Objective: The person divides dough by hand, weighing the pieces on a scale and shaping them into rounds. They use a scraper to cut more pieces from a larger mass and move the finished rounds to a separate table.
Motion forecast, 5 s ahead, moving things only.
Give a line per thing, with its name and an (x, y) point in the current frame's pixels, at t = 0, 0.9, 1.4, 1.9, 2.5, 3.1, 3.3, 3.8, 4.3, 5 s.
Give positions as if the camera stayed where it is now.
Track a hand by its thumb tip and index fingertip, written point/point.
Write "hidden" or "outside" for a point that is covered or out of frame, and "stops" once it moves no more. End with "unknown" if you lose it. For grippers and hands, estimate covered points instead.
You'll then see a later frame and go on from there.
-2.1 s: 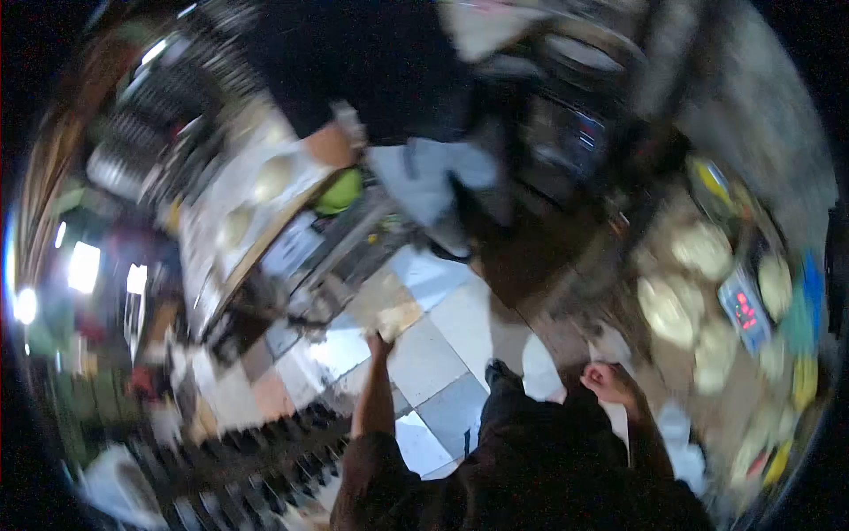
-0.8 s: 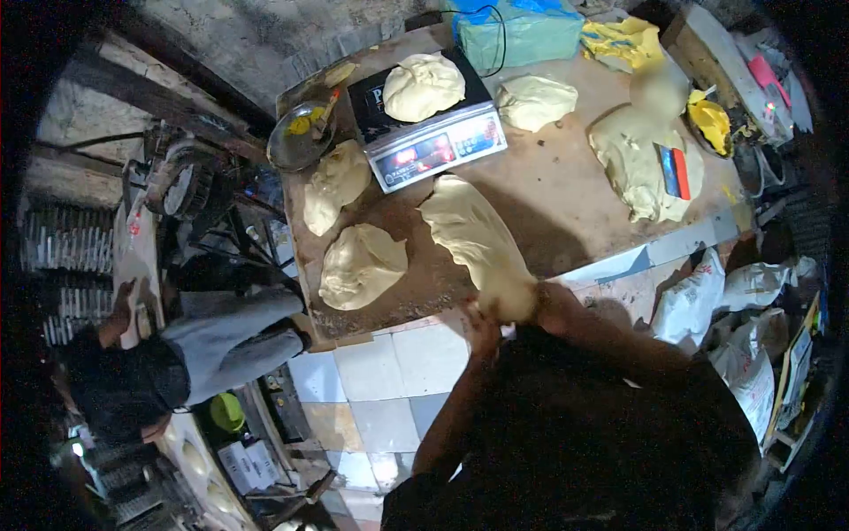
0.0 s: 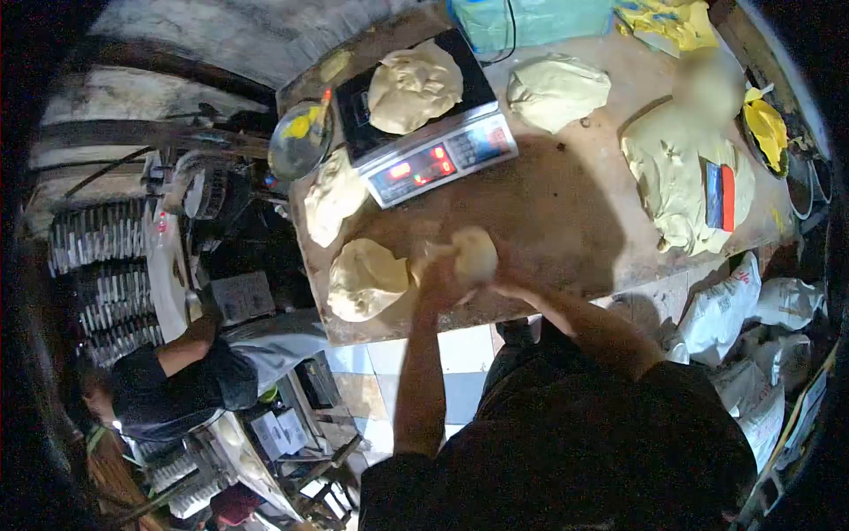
pale dough piece: (464, 259) (521, 229) (509, 289) (531, 281) (535, 224) (520, 296) (539, 291) (537, 239) (520, 256) (459, 318)
left hand: (489, 287)/(461, 254) (498, 214)/(480, 185) (510, 314)/(504, 281) (530, 346)/(531, 314) (554, 218)/(551, 186) (529, 325)/(519, 309) (543, 355)/(536, 329) (546, 228)/(527, 195) (519, 256)/(513, 205) (465, 296)/(456, 273)
right hand: (482, 260)/(478, 244) (561, 221)/(570, 202) (525, 319)/(519, 279) (528, 347)/(529, 314) (575, 267)/(582, 248) (517, 335)/(516, 303) (532, 353)/(530, 321) (540, 184)/(543, 166) (558, 237)/(563, 214) (492, 282)/(499, 265)

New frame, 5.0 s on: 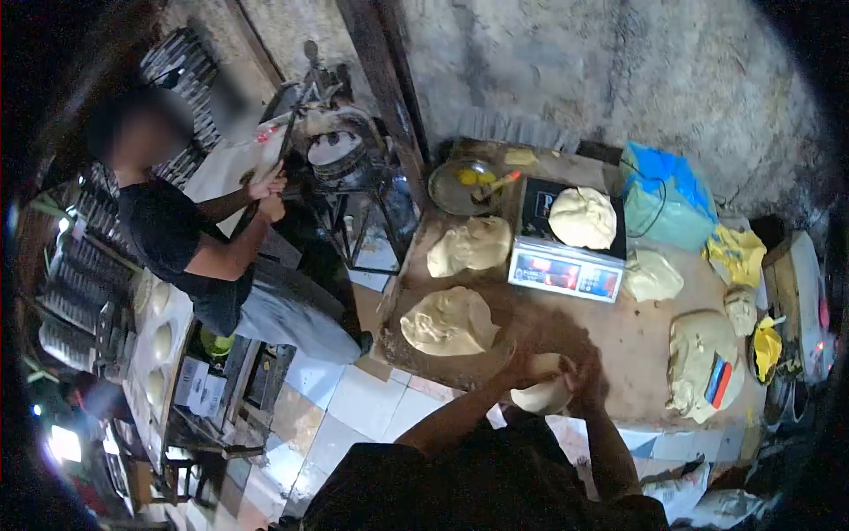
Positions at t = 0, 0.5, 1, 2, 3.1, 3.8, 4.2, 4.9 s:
pale dough piece: (543, 384) (564, 344) (553, 367) (483, 378) (163, 296) stops
pale dough piece: (450, 321) (450, 321) (450, 321) (450, 321) (450, 321) (525, 340) (565, 393) (572, 351)
left hand: (558, 369)/(557, 350) (569, 347)/(552, 325) (587, 352)/(567, 317) (447, 397)/(442, 369) (346, 449)/(347, 447) (409, 394)/(404, 385) (422, 430)/(416, 422) (617, 369)/(611, 341)
right hand: (577, 369)/(583, 361) (576, 375)/(579, 364) (567, 351)/(563, 333) (471, 352)/(470, 349) (492, 337)/(497, 337) (571, 379)/(558, 362) (566, 427)/(566, 415) (589, 370)/(592, 359)

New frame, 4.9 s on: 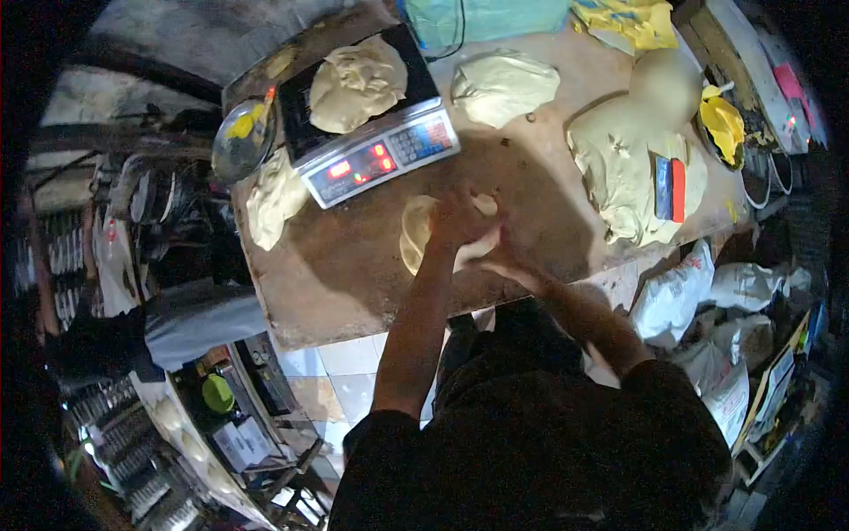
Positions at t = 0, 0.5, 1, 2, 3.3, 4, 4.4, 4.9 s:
pale dough piece: (440, 232) (426, 340) (453, 289) (425, 332) (452, 296) (468, 216) (462, 240) (435, 257)
left hand: (499, 241)/(474, 205) (450, 395)/(440, 352) (431, 313)/(419, 288) (441, 379)/(417, 337) (469, 333)/(454, 307) (460, 202)/(443, 178) (455, 255)/(436, 214) (438, 264)/(434, 227)
right hand: (471, 248)/(473, 227) (434, 355)/(429, 334) (476, 313)/(462, 278) (422, 368)/(415, 350) (446, 344)/(437, 325) (483, 158)/(487, 148) (490, 179)/(492, 170) (448, 245)/(447, 229)

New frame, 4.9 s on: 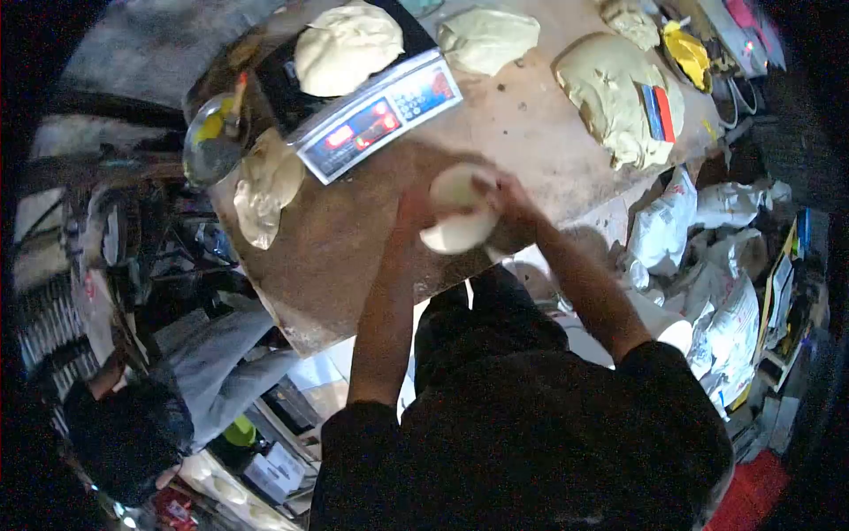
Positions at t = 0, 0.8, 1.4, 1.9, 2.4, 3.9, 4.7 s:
pale dough piece: (460, 208) (437, 265) (312, 460) outside hidden hidden hidden
pale dough piece: (267, 187) (267, 187) (267, 187) (267, 187) (267, 187) (328, 307) (375, 325)
left hand: (469, 213)/(452, 179) (415, 270)/(366, 264) (320, 479)/(308, 457) outside (332, 434)/(339, 431) (327, 373)/(313, 377) (402, 353)/(386, 325)
right hand: (477, 190)/(469, 176) (450, 220)/(444, 199) (299, 449)/(293, 434) (278, 495)/(267, 486) (289, 363)/(285, 351) (320, 317)/(297, 301) (406, 347)/(386, 320)

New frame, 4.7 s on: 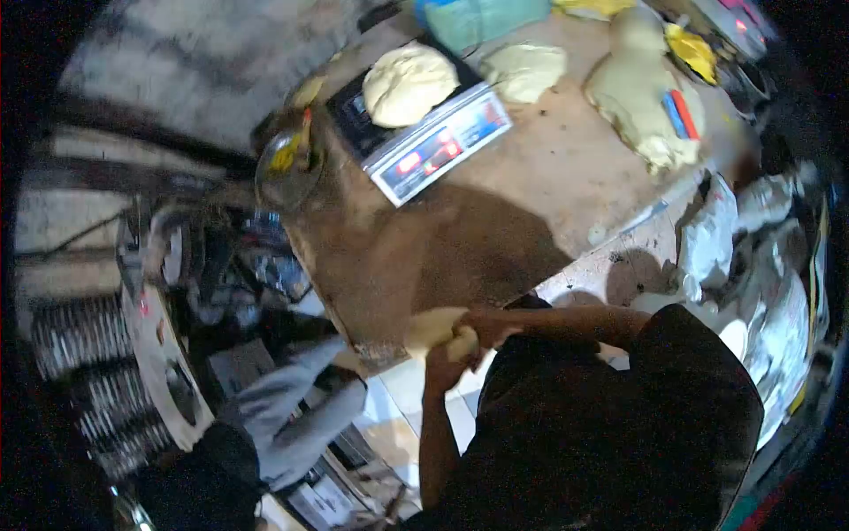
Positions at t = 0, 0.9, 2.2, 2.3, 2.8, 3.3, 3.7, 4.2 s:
pale dough piece: (442, 333) (477, 230) (477, 230) (476, 216) (486, 311) (526, 278) (503, 217) (496, 222)
left hand: (470, 353)/(453, 329) (447, 204)/(425, 190) (451, 207)/(433, 199) (482, 194)/(460, 173) (504, 321)/(490, 298) (523, 316)/(517, 290) (513, 205)/(486, 174) (498, 218)/(484, 166)
right hand: (472, 354)/(452, 329) (518, 179)/(529, 170) (509, 180)/(515, 166) (520, 210)/(527, 196) (510, 338)/(493, 316) (545, 321)/(534, 293) (477, 193)/(471, 193) (516, 216)/(522, 200)

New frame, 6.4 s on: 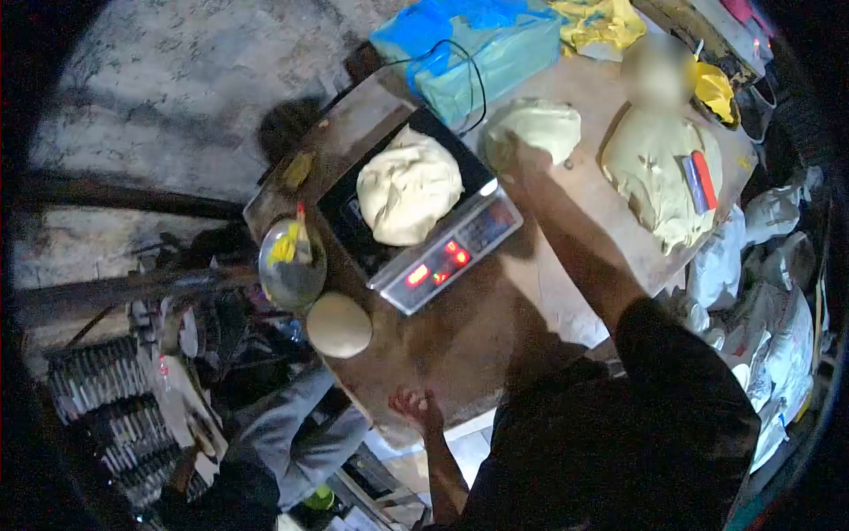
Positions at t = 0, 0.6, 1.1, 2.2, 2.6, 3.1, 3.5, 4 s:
pale dough piece: (533, 133) (592, 295) (585, 274) (592, 354) (586, 324) (579, 289) (599, 383) (575, 300)
left hand: (424, 388)/(403, 388) (446, 447)/(437, 443) (579, 309)/(556, 290) (606, 388)/(589, 367) (557, 326)/(538, 312) (606, 293)/(581, 261) (614, 399)/(602, 378) (532, 287)/(502, 274)
right hand: (509, 136)/(524, 145) (607, 312)/(595, 308) (610, 219)/(585, 225) (602, 383)/(595, 367) (604, 320)/(596, 292) (600, 300)/(578, 277) (591, 397)/(581, 375) (604, 254)/(598, 242)

